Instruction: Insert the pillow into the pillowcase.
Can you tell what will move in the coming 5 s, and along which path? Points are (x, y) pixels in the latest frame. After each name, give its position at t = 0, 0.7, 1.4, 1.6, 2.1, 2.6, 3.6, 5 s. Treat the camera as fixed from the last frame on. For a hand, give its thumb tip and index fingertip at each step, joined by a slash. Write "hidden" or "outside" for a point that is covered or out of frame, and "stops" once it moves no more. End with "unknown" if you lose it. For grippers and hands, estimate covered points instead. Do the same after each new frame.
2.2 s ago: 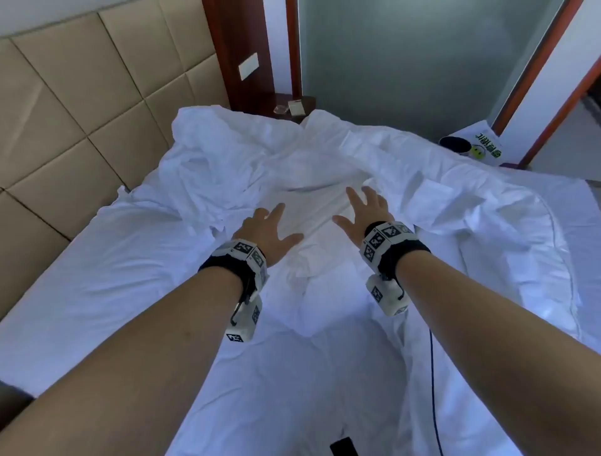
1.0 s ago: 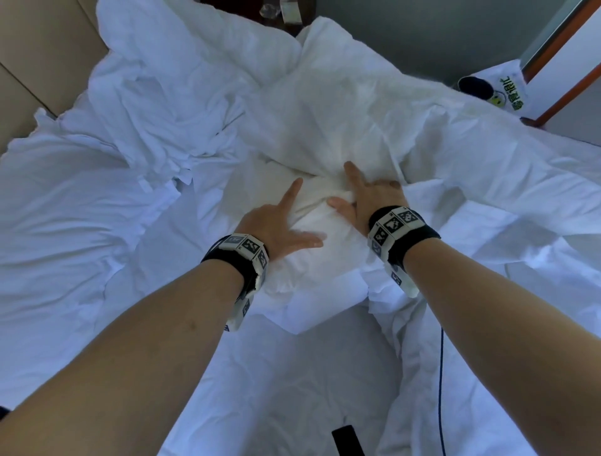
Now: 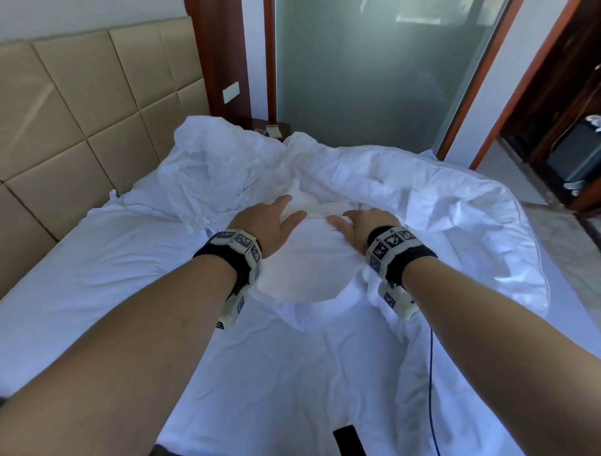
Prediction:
white duvet: (352, 212) (327, 249) (341, 257) (341, 257) (341, 257) (353, 250) (335, 255) (586, 275)
left hand: (299, 211)/(288, 194) (196, 322)/(188, 317) (311, 229)/(298, 205) (312, 220)/(297, 199) (319, 202)/(300, 189) (339, 208)/(334, 217) (336, 218)/(311, 198) outside
right hand: (329, 216)/(345, 221) (257, 348)/(294, 349) (365, 248)/(374, 214) (354, 224)/(361, 193) (333, 236)/(337, 220) (356, 239)/(363, 221) (332, 255)/(333, 241) outside

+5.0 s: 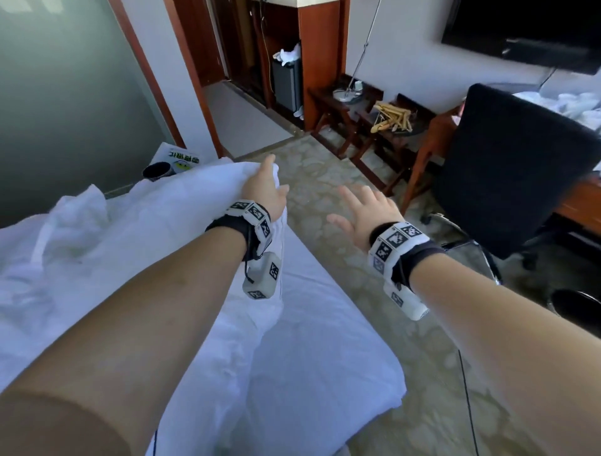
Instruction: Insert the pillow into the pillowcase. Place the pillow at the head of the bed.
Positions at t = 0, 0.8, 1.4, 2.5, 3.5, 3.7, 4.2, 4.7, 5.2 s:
white duvet: (141, 273) (288, 221) (244, 243) (218, 180) (190, 286) (195, 285) (194, 225) (209, 123) (226, 91)
left hand: (283, 183)/(270, 155) (383, 140)/(364, 121) (287, 187)/(258, 184) (189, 155)/(162, 161) (198, 261)/(185, 297) (199, 259)/(186, 293) (190, 206)/(174, 228) (178, 118)/(162, 124) (197, 93)/(187, 96)
right hand: (330, 212)/(340, 184) (403, 116)/(400, 104) (315, 135)/(296, 125) (188, 120)/(163, 118) (181, 254)/(156, 265) (185, 252)/(159, 263) (168, 195)/(143, 202) (159, 104)/(136, 103) (184, 78)/(166, 77)

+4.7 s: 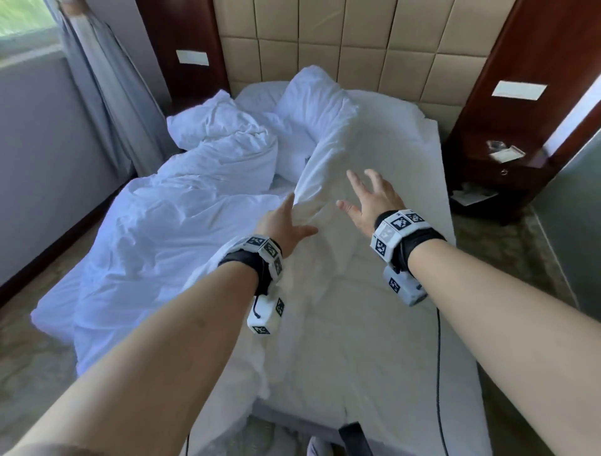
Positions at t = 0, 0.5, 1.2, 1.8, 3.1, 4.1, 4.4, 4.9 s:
white duvet: (211, 221) (291, 321) outside (296, 235) stops
left hand: (315, 226)/(289, 190) (431, 322)/(391, 274) outside outside outside/(595, 98) (566, 59)/(553, 47) (535, 48)/(524, 40) (488, 36)/(478, 29)
right hand: (340, 200)/(351, 172) (509, 316)/(513, 271) outside outside outside (586, 55)/(581, 44) (555, 45)/(551, 38) (502, 33)/(497, 27)

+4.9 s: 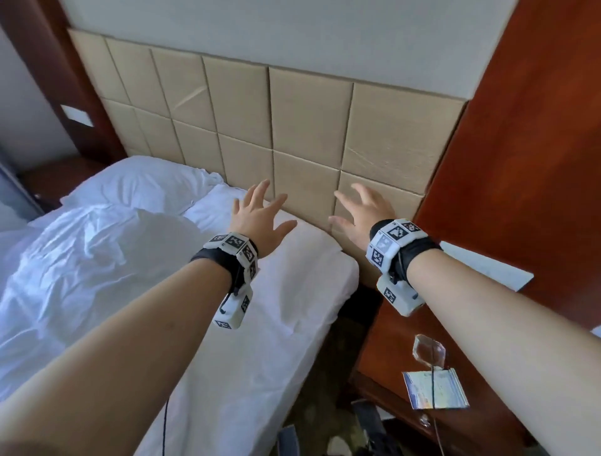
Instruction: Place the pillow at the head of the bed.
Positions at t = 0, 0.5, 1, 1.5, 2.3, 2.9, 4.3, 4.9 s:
white duvet: (80, 291) (80, 291) (80, 291) (80, 291) (69, 298) (96, 313) (197, 304) outside
left hand: (293, 220)/(285, 192) (79, 269)/(37, 252) (63, 292)/(22, 282) (78, 282)/(23, 278) (127, 271)/(81, 270) (181, 307)/(146, 295) (283, 272)/(260, 255) (92, 368)/(20, 362)
right hand: (331, 216)/(337, 193) (140, 227)/(132, 200) (116, 247)/(114, 225) (114, 240)/(115, 218) (129, 257)/(138, 239) (186, 267)/(196, 266) (310, 235)/(311, 223) (133, 304)/(117, 276)

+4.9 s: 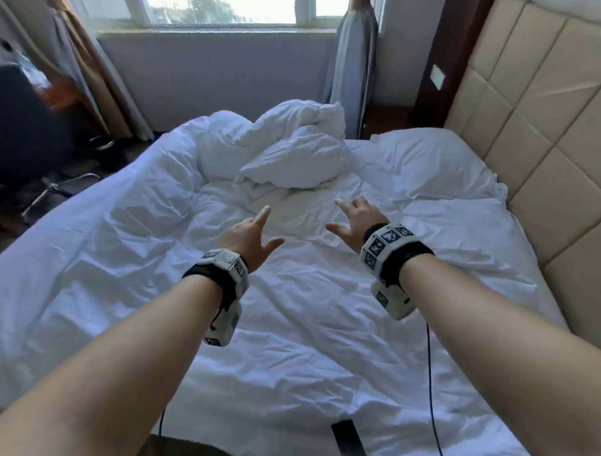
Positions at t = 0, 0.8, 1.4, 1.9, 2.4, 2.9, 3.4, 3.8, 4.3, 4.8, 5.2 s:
left hand: (281, 236)/(267, 202) outside outside outside outside outside (1, 57)/(8, 45) (60, 29)/(64, 18) (132, 15)/(137, 5) (188, 10)/(194, 2) outside
right hand: (326, 223)/(337, 199) outside outside outside outside outside (14, 65)/(31, 63) (73, 37)/(86, 35) (138, 18)/(149, 16) (193, 12)/(202, 11) (229, 4)/(238, 2)

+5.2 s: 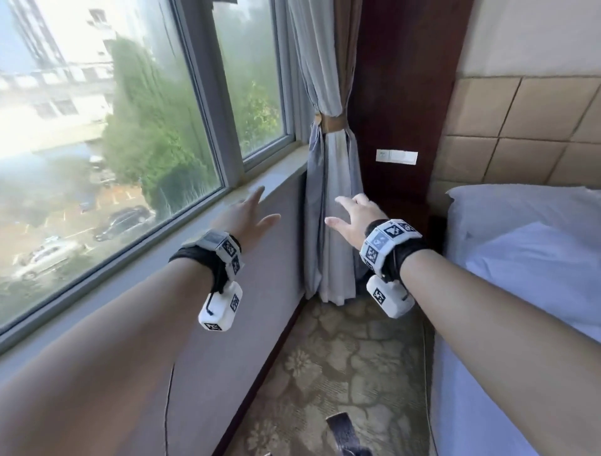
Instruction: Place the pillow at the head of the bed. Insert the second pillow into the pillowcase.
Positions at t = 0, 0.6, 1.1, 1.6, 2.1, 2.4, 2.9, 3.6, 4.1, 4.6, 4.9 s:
white duvet: (540, 273) (540, 273) (540, 273) (540, 273) outside outside outside outside (587, 188) outside (594, 200)
left hand: (277, 213)/(261, 182) (408, 161)/(408, 142) (501, 164)/(504, 150) outside (583, 274)/outside (595, 269)/outside outside (557, 165)/(563, 165) (524, 170)/(524, 170) (559, 183)/(560, 185) (546, 191)/(548, 194)
right hand: (328, 218)/(337, 200) (443, 180)/(463, 175) (537, 183)/(559, 183) outside (600, 287)/outside outside outside (567, 170)/(594, 175) (541, 183)/(570, 181) (546, 188)/(571, 194) (539, 190)/(559, 198)

